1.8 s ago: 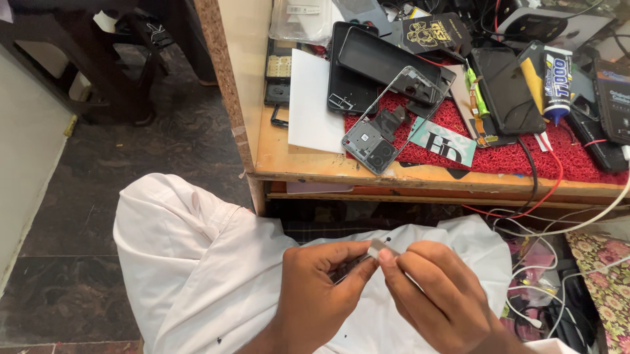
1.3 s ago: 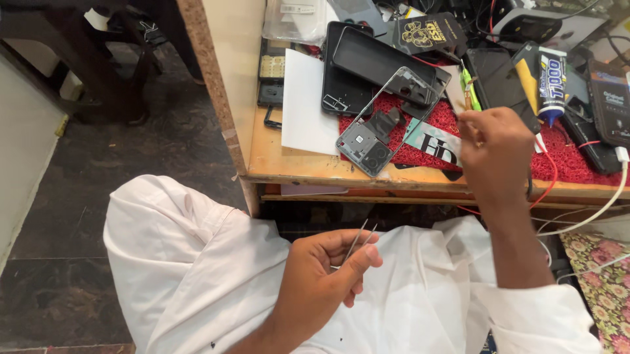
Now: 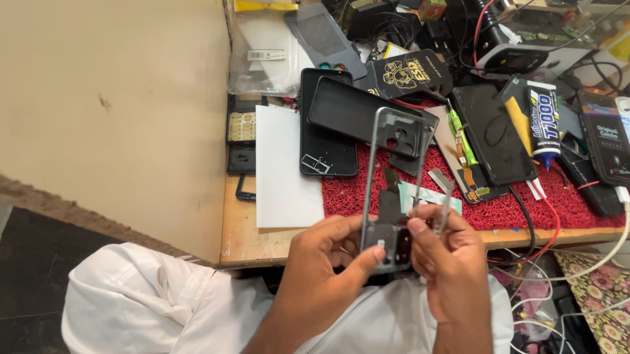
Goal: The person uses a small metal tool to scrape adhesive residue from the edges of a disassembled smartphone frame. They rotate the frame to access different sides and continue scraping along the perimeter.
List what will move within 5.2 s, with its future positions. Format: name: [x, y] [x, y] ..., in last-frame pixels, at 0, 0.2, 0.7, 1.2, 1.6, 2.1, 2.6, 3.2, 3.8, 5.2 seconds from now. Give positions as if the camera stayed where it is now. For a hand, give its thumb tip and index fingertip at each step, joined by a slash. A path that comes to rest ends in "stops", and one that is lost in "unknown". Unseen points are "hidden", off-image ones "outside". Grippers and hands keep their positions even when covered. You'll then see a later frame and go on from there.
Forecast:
gray smartphone frame: [395, 190] [374, 216] [346, 221] [341, 226] [336, 229] [327, 226] [339, 224] [348, 228] [344, 227] [380, 259]
metal tweezers: [443, 214] [463, 219] [419, 304] [391, 353] outside outside outside outside outside [393, 346]
left hand: [380, 252]/[382, 227] [345, 211]/[372, 200] [296, 193]/[344, 155] [286, 201]/[340, 155] [285, 221]/[332, 155] [282, 226]/[317, 151] [288, 213]/[337, 150] [298, 209]/[352, 155] [302, 228]/[344, 162] [339, 210]/[394, 193]
right hand: [416, 224]/[416, 216] [424, 234]/[422, 226] [406, 318]/[412, 283] outside/[379, 332] outside/[372, 332] outside/[369, 330] outside/[380, 334] outside/[376, 340] outside/[376, 351] [404, 353]/[400, 331]

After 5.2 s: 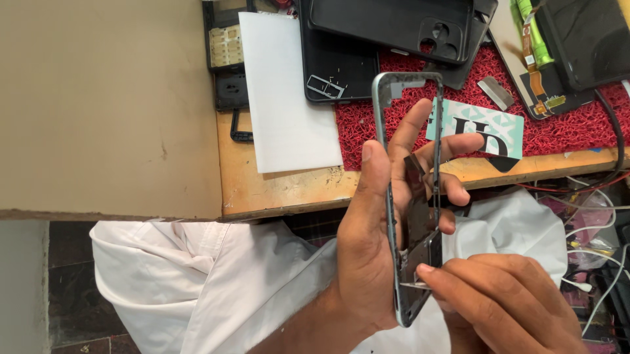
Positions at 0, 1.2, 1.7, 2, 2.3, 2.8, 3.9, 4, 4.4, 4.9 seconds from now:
gray smartphone frame: [411, 197] [434, 210] [427, 204] [397, 189] [383, 186] [381, 184] [379, 202] [379, 204] [368, 195] [370, 194]
metal tweezers: [425, 286] [428, 284] [432, 288] [426, 312] [427, 311] [425, 322] [410, 323] [409, 321] [413, 326] [416, 329]
left hand: [358, 143]/[428, 117] [385, 148]/[453, 139] [377, 145]/[449, 129] [346, 159]/[404, 109] [323, 176]/[381, 102] [322, 192]/[373, 103] [338, 250]/[358, 107] [344, 260]/[363, 111] [318, 248]/[343, 105] [319, 245]/[350, 108]
right hand: [438, 292]/[434, 272] [445, 292]/[443, 274] [442, 296]/[442, 276] [427, 321]/[429, 294] [425, 315]/[431, 297] [420, 322]/[427, 298] [403, 318]/[409, 303] [406, 313]/[414, 300] [413, 330]/[418, 311] [405, 329]/[414, 308]

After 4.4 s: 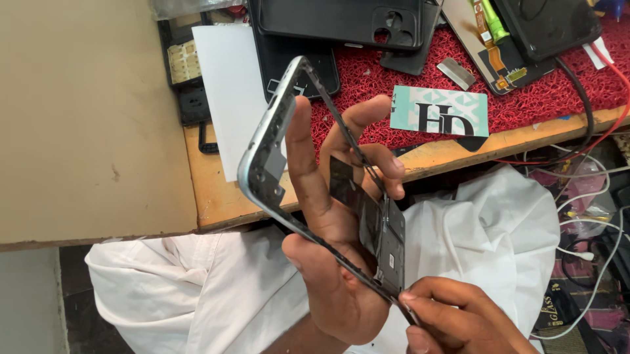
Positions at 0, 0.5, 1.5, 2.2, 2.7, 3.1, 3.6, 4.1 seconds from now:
gray smartphone frame: [330, 192] [332, 190] [355, 199] [380, 189] [405, 204] [408, 207] [414, 215] [424, 225]
metal tweezers: [411, 315] [413, 318] [401, 312] [427, 308] [430, 282] [420, 281] [419, 285] [427, 243]
left hand: [272, 250]/[304, 105] [274, 247]/[310, 108] [303, 259]/[340, 120] [327, 168]/[374, 101] [350, 157]/[415, 119] [355, 159]/[422, 123] [363, 165]/[427, 126] [377, 171]/[441, 138]
right hand: [411, 319]/[414, 300] [404, 319]/[408, 297] [399, 317]/[404, 302] [406, 306]/[416, 278] [431, 290]/[432, 258] [428, 293]/[424, 272] [429, 284]/[430, 262] [436, 249]/[440, 231]

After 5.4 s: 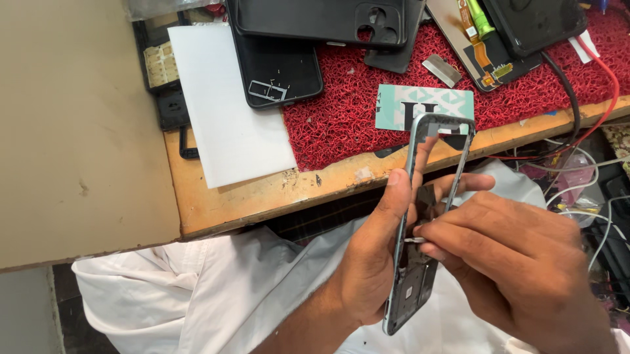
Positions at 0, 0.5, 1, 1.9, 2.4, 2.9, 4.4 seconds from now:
gray smartphone frame: [427, 224] [422, 219] [420, 220] [365, 198] [315, 190] [299, 157] [312, 215]
metal tweezers: [417, 240] [414, 232] [423, 231] [473, 225] [487, 225] [399, 299] [369, 269]
left hand: [387, 168]/[443, 137] [386, 168]/[448, 147] [393, 167]/[477, 186] [321, 145]/[379, 115] [262, 140]/[328, 102] [228, 125]/[298, 78] [216, 180]/[265, 88]
right hand: [425, 251]/[430, 227] [421, 242]/[426, 219] [420, 236]/[425, 212] [440, 215]/[437, 203] [452, 218]/[447, 214] [385, 285]/[384, 276] [373, 283]/[366, 245]

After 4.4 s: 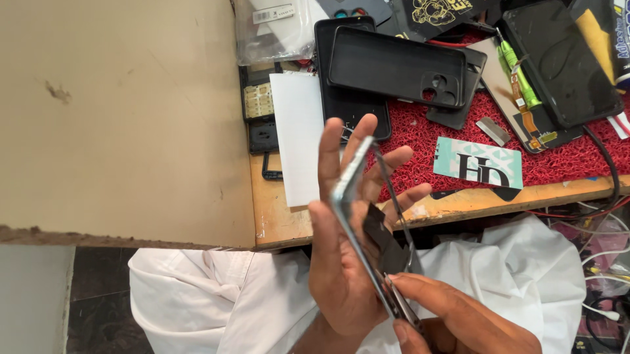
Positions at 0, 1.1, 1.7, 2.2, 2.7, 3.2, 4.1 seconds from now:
gray smartphone frame: [377, 241] [375, 251] [381, 261] [391, 261] [393, 262] [397, 259] [395, 267]
metal tweezers: [404, 305] [403, 330] [404, 340] [404, 344] [404, 342] [403, 338] [433, 324]
left hand: [305, 200]/[344, 128] [309, 195]/[358, 158] [305, 209]/[376, 174] [307, 217]/[397, 190] [310, 219]/[399, 188] [319, 219]/[407, 192] [314, 199]/[388, 172]
right hand: [407, 320]/[403, 280] outside/[399, 312] [392, 340]/[381, 304] outside/[399, 337] [393, 344]/[397, 331] [393, 346]/[399, 329] [421, 336]/[414, 293]

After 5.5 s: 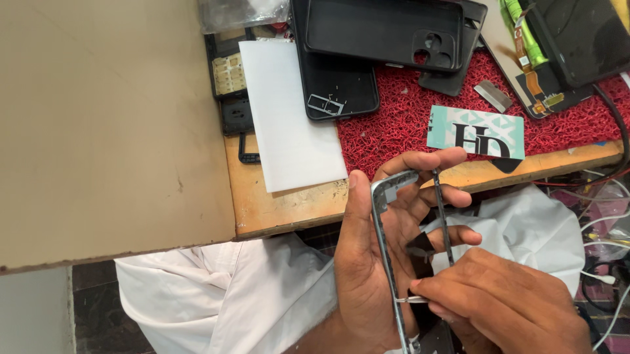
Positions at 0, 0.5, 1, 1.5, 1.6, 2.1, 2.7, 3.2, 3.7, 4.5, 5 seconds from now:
gray smartphone frame: [415, 264] [417, 263] [413, 264] [419, 267] [419, 267] [418, 269] [404, 266] [370, 260] [363, 258] [385, 259] [374, 238]
metal tweezers: [415, 300] [418, 295] [401, 297] [412, 296] [410, 294] [407, 291] [414, 298] [422, 318] [421, 316] [407, 323] [403, 296]
left hand: [345, 175]/[434, 163] [353, 169]/[440, 165] [345, 171]/[442, 167] [352, 169]/[446, 164] [354, 169]/[449, 166] [355, 168]/[460, 174] [333, 188]/[411, 160] [272, 249]/[346, 170] [261, 269]/[329, 187] [295, 273]/[376, 200] [280, 230]/[348, 164]
right hand: [428, 305]/[426, 285] [442, 318]/[431, 286] [419, 311]/[418, 286] [413, 308]/[423, 282] [412, 308]/[423, 282] [414, 304]/[414, 279] [430, 318]/[431, 292] [412, 319]/[420, 296] [407, 319]/[407, 298] [413, 333]/[406, 315] [404, 299]/[403, 279]

